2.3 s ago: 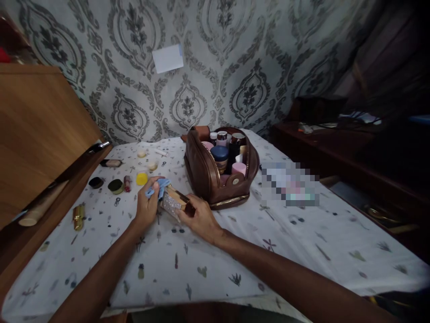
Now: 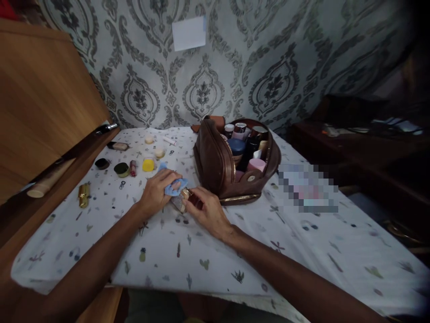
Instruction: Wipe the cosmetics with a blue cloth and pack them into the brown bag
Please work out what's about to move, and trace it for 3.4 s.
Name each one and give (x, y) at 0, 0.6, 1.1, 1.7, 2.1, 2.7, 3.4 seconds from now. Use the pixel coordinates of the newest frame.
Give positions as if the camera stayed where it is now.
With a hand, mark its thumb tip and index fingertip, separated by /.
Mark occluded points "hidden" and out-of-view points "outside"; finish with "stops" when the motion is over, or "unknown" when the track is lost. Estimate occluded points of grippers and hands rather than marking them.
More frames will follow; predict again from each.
blue cloth: (174, 186) (180, 185) (179, 192) (173, 172) (169, 178) (177, 187) (183, 199)
gold compact with round black label: (182, 198) (171, 211) (185, 202) (188, 185) (183, 193) (184, 198) (188, 197)
left hand: (179, 182)/(184, 181) (181, 180)/(184, 178) (178, 185)/(187, 183) (175, 174)/(178, 164) (175, 174)/(169, 185) (179, 182)/(183, 183) (182, 199)/(197, 200)
right hand: (185, 200)/(188, 203) (185, 209)/(174, 200) (187, 201)/(187, 199) (189, 191)/(199, 190) (182, 201)/(188, 180) (181, 204)/(184, 183) (186, 207)/(185, 182)

